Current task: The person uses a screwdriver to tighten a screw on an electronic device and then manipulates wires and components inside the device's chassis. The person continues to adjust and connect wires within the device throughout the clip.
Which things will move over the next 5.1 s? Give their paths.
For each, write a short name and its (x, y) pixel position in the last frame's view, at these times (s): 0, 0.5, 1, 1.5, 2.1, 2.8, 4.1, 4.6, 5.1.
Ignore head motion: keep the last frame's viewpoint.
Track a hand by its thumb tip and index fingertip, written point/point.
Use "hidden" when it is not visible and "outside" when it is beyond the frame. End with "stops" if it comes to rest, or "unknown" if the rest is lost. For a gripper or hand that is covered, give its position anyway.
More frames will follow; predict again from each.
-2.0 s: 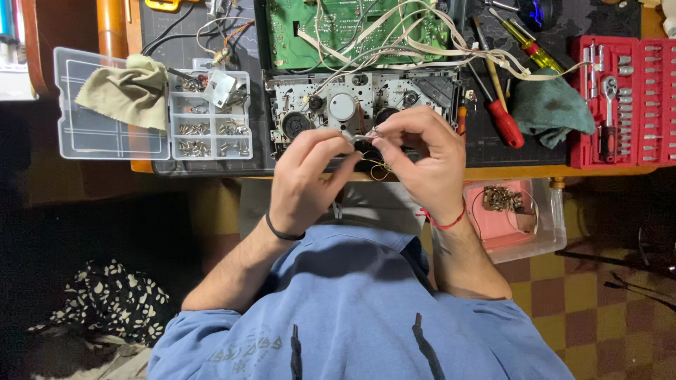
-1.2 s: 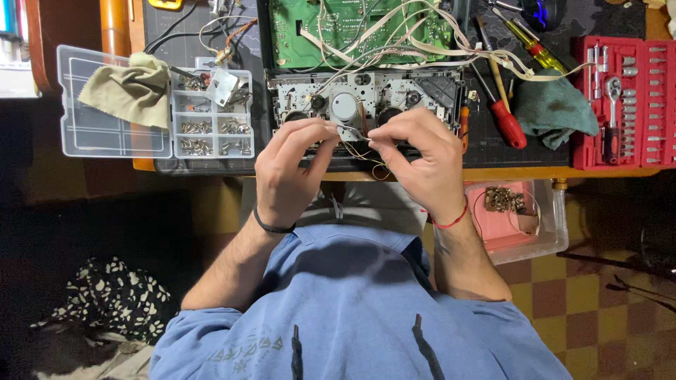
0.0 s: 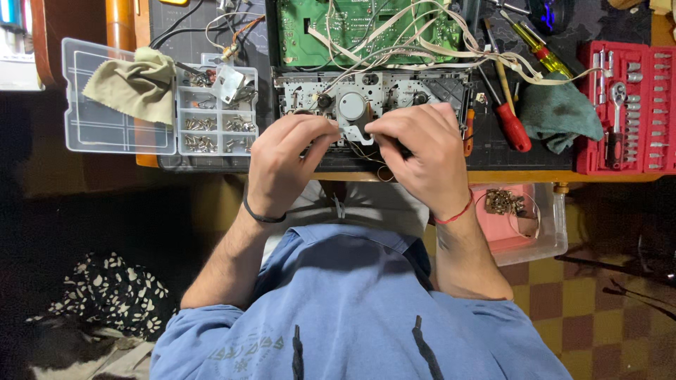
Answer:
left hand: (334, 130)/(337, 129) (345, 145)/(349, 139) (347, 145)/(351, 141) (346, 146)/(353, 134) (340, 144)/(348, 126) (353, 152)/(359, 159) (339, 122)/(328, 138) (349, 134)/(337, 143) (351, 136)/(337, 147)
right hand: (377, 128)/(368, 129) (384, 117)/(372, 116) (384, 126)/(375, 129) (387, 125)/(377, 124) (388, 127)/(378, 127) (381, 137)/(379, 135) (365, 152)/(368, 133) (385, 128)/(380, 130) (388, 112)/(380, 114)

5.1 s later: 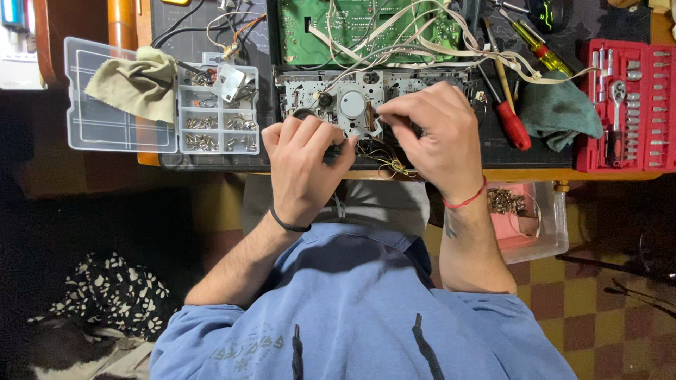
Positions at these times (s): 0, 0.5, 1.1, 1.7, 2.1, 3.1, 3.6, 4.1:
small curved metal bracket: (363, 133) (360, 146) (356, 144) (360, 139) (365, 138) stops
bundle of thin red, orange and yellow wires: (379, 154) (379, 154) (374, 139) (382, 158) stops
left hand: (352, 135)/(337, 146) (347, 129)/(338, 140) (339, 124)/(330, 137) (350, 133)/(335, 143) (359, 154)/(343, 164) (353, 152)/(359, 153) (349, 152)/(357, 154) (346, 146)/(352, 149)
right hand: (388, 111)/(380, 113) (398, 111)/(388, 110) (376, 145)/(377, 145) (378, 139)/(376, 136) (379, 123)/(370, 121) (379, 117)/(371, 111) (381, 114)/(379, 107) (384, 116)/(380, 108)

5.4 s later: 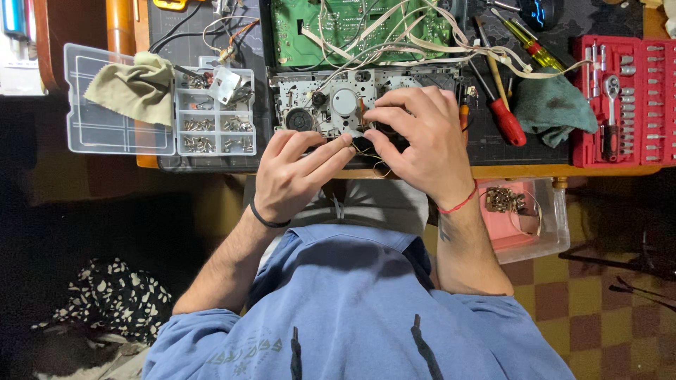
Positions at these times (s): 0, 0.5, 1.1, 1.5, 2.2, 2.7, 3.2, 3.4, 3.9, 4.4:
small curved metal bracket: (354, 132) (349, 134) (350, 143) (355, 137) (354, 135) (357, 130) (378, 139) (377, 139) (375, 133) (376, 125)
bundle of thin red, orange and yellow wires: (367, 151) (368, 140) (373, 136) (365, 148) (366, 144) (366, 137) stops
left hand: (339, 150)/(346, 150) (322, 145)/(334, 149) (328, 156)/(336, 154) (336, 151)/(343, 151) (334, 149)/(340, 150) (330, 138)/(345, 145) (348, 148)/(356, 156) (346, 150)/(351, 160) (344, 151)/(352, 158) (341, 136)/(350, 131)
right hand: (368, 126)/(368, 117) (380, 141)/(375, 110) (384, 136)/(384, 103) (378, 136)/(377, 129) (373, 121)/(367, 121) (378, 117)/(371, 116) (388, 121)/(381, 122) (386, 119)/(379, 120) (388, 115)/(379, 115) (397, 115)/(386, 122)

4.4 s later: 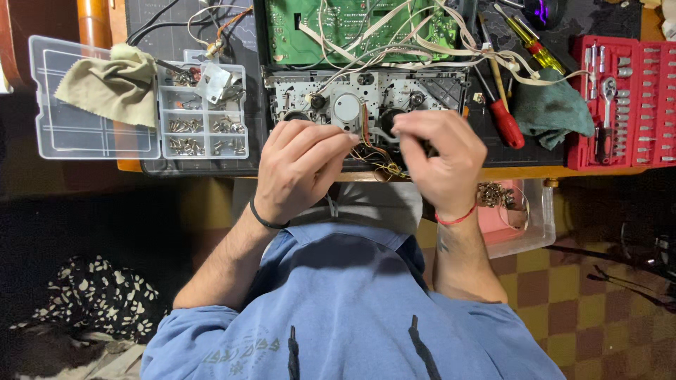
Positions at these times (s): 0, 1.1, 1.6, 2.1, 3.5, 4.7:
small curved metal bracket: (380, 133) (389, 131) (391, 126) (397, 122) (394, 130) (361, 141)
bundle of thin red, orange and yellow wires: (372, 149) (381, 151) (380, 151) (391, 152) (373, 151) (373, 151)
left hand: (344, 144)/(353, 140) (356, 119)/(369, 126) (356, 113)/(368, 115) (367, 119)/(371, 117) (381, 141)/(380, 101) (347, 139)/(343, 139)
right hand: (402, 122)/(392, 130) (421, 136)/(419, 150) (422, 135)/(417, 142) (426, 120)/(431, 136) (424, 125)/(422, 134) (383, 123)/(378, 117)

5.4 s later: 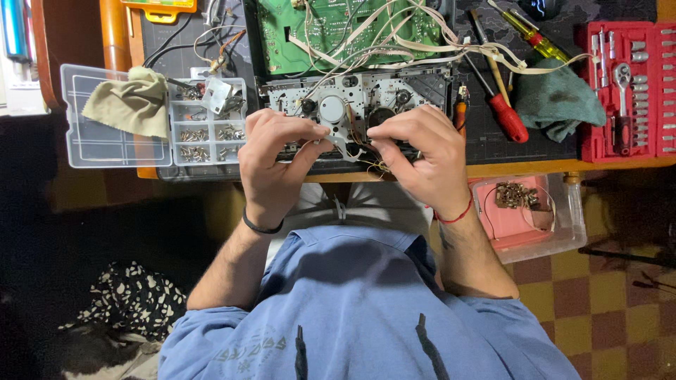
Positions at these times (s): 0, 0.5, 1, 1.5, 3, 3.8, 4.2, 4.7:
right hand: (373, 134)/(370, 134) (387, 121)/(378, 121) (362, 142)/(370, 139) (367, 135)/(374, 142) (372, 138)/(372, 147) (370, 113)/(358, 111) (365, 124)/(362, 121) (365, 131)/(360, 125)

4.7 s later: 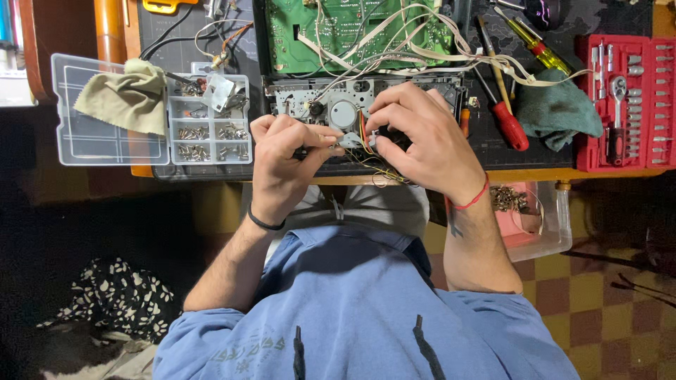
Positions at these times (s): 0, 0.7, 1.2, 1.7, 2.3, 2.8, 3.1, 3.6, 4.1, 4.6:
left hand: (342, 145)/(333, 144) (343, 145)/(334, 140) (342, 139)/(334, 135) (339, 138)/(344, 139) (356, 147)/(358, 145) (365, 135)/(369, 132) (365, 135)/(368, 131) (370, 131)/(368, 127) (370, 132)/(361, 129) (349, 149)/(336, 134)
right hand: (375, 136)/(371, 129) (377, 120)/(372, 130) (382, 120)/(369, 129) (376, 118)/(374, 125) (377, 117)/(375, 127) (379, 119)/(377, 126) (377, 119)/(377, 120) (382, 127)/(381, 127) (374, 128)/(374, 129) (395, 122)/(395, 127)

